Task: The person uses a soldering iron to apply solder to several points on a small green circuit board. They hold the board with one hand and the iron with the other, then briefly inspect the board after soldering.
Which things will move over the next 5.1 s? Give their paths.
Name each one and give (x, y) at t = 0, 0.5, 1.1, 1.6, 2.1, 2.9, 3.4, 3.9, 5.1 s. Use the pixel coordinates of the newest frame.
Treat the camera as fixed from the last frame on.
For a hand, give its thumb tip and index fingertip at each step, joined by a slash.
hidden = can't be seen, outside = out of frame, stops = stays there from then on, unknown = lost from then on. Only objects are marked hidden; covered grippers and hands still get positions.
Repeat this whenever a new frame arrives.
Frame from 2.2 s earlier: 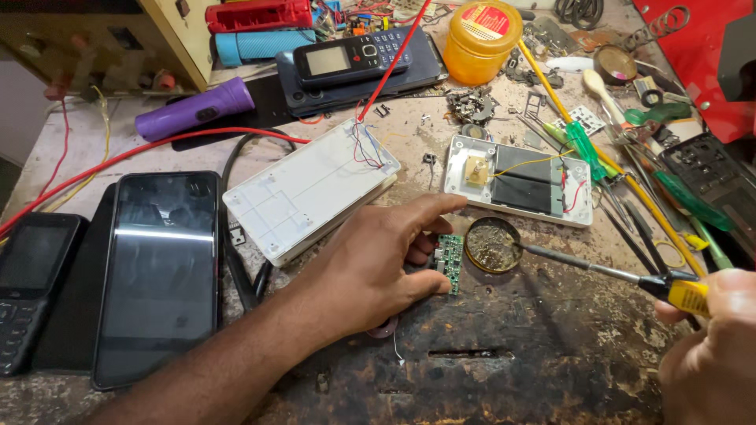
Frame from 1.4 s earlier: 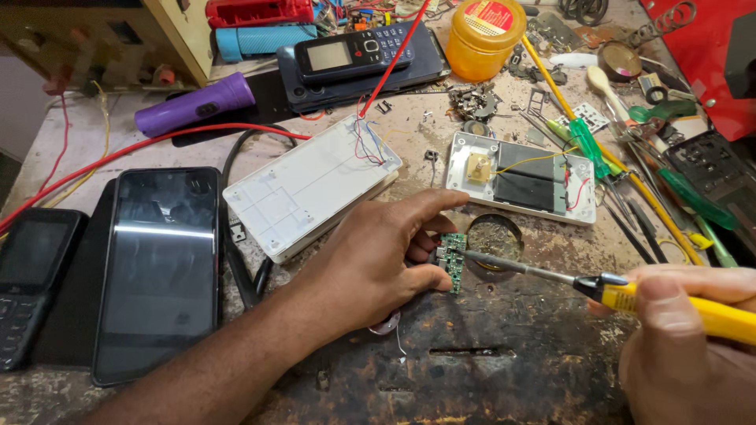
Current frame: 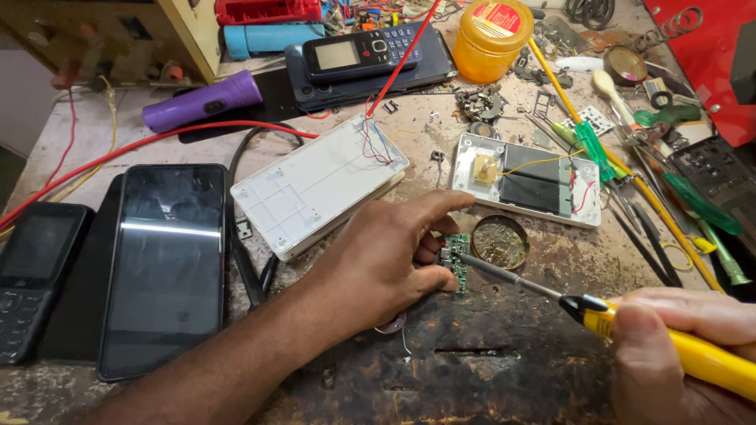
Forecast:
small green circuit board: (455, 261) (455, 260) (454, 228) (467, 234) (457, 239) (463, 241) (457, 241) (455, 239) (452, 237)
yellow soldering iron: (600, 318) (646, 308) (699, 285) (704, 290) (700, 295) (674, 289) (663, 328) (619, 328) (582, 302)
left hand: (454, 287)/(477, 198) (456, 286)/(482, 200) (454, 260)/(475, 207) (463, 256)/(483, 204) (457, 271)/(459, 210) (448, 247)/(461, 227) (440, 248)/(440, 230) stops
right hand: (639, 313)/(644, 331) (669, 308)/(661, 307) (712, 337)/(727, 322) (714, 324)/(732, 318) (712, 327)/(727, 319) (690, 333)/(711, 326) (720, 360)/(712, 349) (648, 343)/(676, 349) (605, 319)/(656, 309)

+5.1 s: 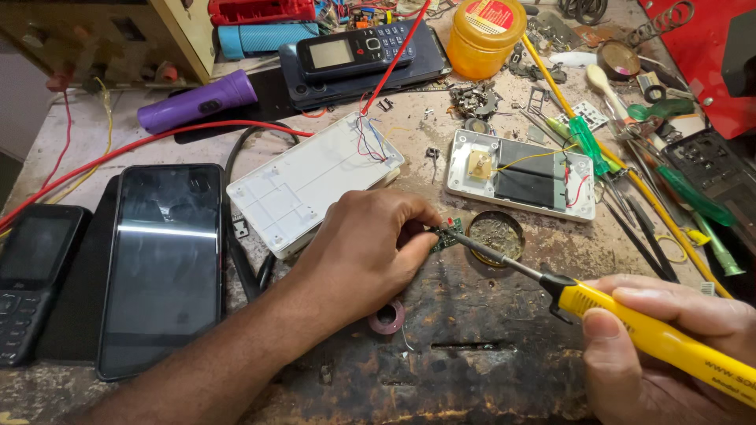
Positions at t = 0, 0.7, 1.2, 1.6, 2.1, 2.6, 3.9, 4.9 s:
small green circuit board: (446, 234) (448, 234) (449, 233) (448, 234) (446, 234) (445, 236) (462, 248) (459, 254)
yellow soldering iron: (575, 296) (573, 265) (610, 267) (585, 267) (571, 274) (666, 284) (618, 337) (602, 339)
left hand: (432, 245)/(430, 231) (434, 244)/(441, 227) (435, 239)/(435, 224) (433, 241)/(431, 230) (435, 243)/(434, 228) (432, 244)/(446, 203) (447, 262)/(466, 223) (449, 266)/(468, 228)
right hand: (597, 312)/(648, 301) (590, 264)/(629, 264) (648, 259)/(653, 258) (617, 261)/(630, 260) (594, 278)/(633, 275) (721, 307)/(706, 303) (652, 364)/(664, 360) (619, 346)/(647, 352)

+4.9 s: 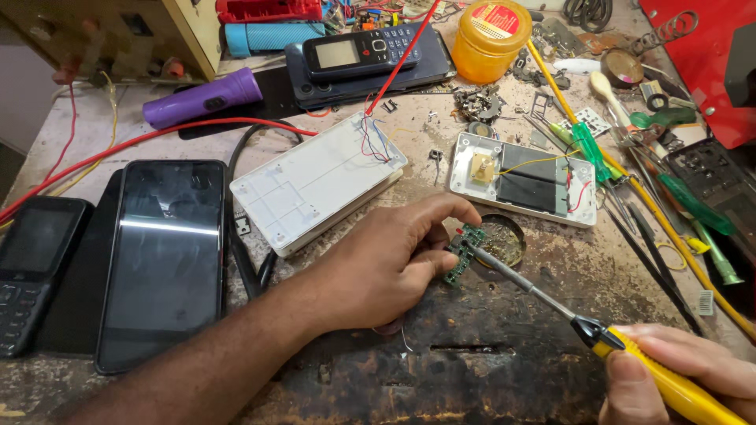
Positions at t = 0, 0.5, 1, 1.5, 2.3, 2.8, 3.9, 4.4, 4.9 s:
yellow soldering iron: (607, 341) (613, 343) (614, 341) (605, 340) (625, 344) (611, 341) (614, 341) (600, 336) (601, 337)
right hand: (624, 347)/(652, 354) (631, 346)/(653, 355) (634, 346)/(656, 356) (626, 351)/(650, 350) (645, 350)/(666, 357) (629, 347)/(652, 357) (630, 344)/(653, 351) (618, 349)/(640, 355) (609, 339)/(628, 352)

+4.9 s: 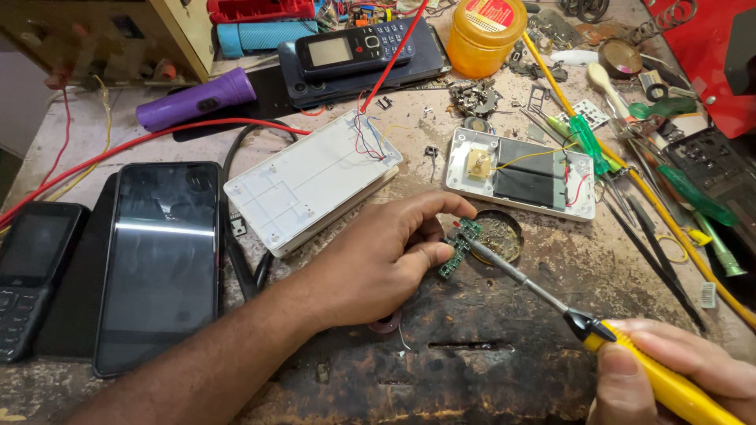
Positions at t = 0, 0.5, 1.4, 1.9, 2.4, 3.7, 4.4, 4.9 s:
yellow soldering iron: (598, 335) (595, 335) (597, 338) (600, 343) (623, 336) (588, 420) (636, 317) (627, 314)
left hand: (449, 254)/(468, 220) (448, 252)/(468, 220) (456, 250)/(475, 216) (442, 255)/(463, 227) (444, 254)/(463, 223) (450, 243)/(474, 206) (445, 240)/(467, 205) (446, 239)/(465, 205)
right hand: (605, 336)/(625, 350) (610, 345)/(637, 356) (618, 348)/(644, 362) (615, 348)/(638, 362) (647, 346)/(663, 350) (700, 358)/(693, 356) (682, 332)/(675, 329) (664, 323)/(663, 326)

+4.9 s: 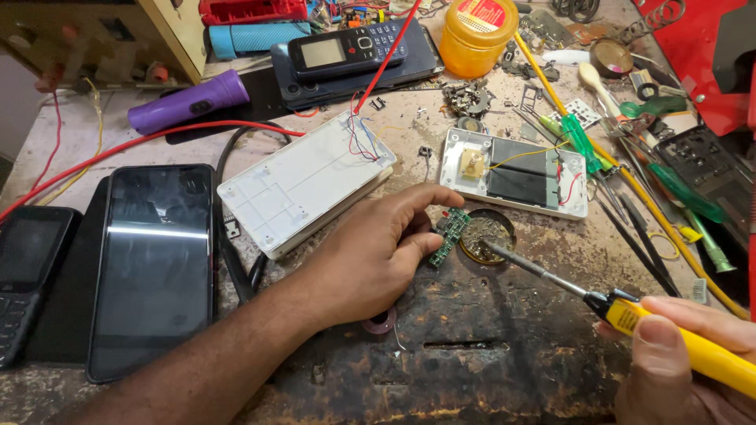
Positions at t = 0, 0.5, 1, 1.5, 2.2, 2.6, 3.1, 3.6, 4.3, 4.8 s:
yellow soldering iron: (619, 313) (618, 317) (644, 317) (686, 299) (648, 300) (627, 316) (615, 324) (588, 330) (596, 332) (590, 329)
left hand: (440, 242)/(459, 208) (439, 245)/(457, 210) (444, 244)/(461, 206) (444, 252)/(465, 214) (450, 254)/(472, 218) (445, 253)/(466, 218) stops
right hand: (654, 322)/(653, 324) (656, 326)/(662, 330) (706, 327)/(685, 323) (742, 326)/(688, 318) (703, 319)/(675, 316) (690, 342)/(654, 331) (642, 339)/(659, 322) (616, 347)/(634, 358) (626, 358)/(638, 366) (628, 347)/(642, 356)

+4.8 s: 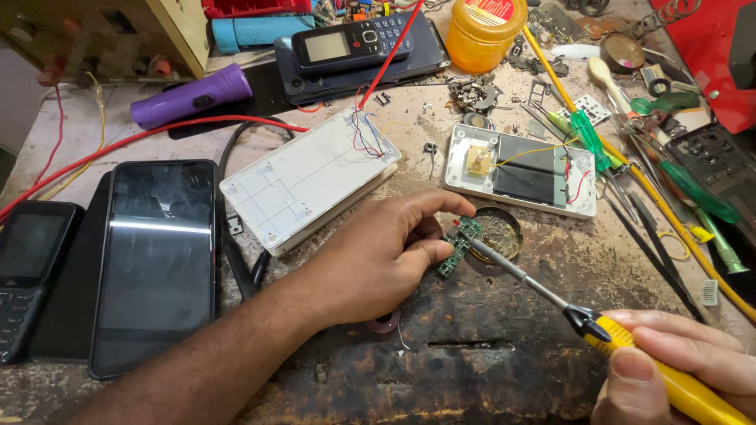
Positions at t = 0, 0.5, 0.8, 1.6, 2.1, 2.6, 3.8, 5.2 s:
yellow soldering iron: (597, 331) (602, 330) (600, 329) (602, 332) (594, 332) (595, 331) (616, 332) (599, 335)
left hand: (448, 251)/(470, 220) (449, 251)/(468, 219) (450, 251)/(470, 218) (448, 251)/(469, 220) (448, 251)/(469, 220) (447, 252)/(459, 215) (450, 247)/(480, 207) (447, 252)/(472, 214)
right hand: (636, 350)/(650, 359) (637, 352)/(653, 359) (630, 346)/(643, 344) (644, 354)/(650, 354) (623, 342)/(631, 353) (633, 353)/(646, 359) (654, 365)/(669, 355) (637, 369)/(647, 377)

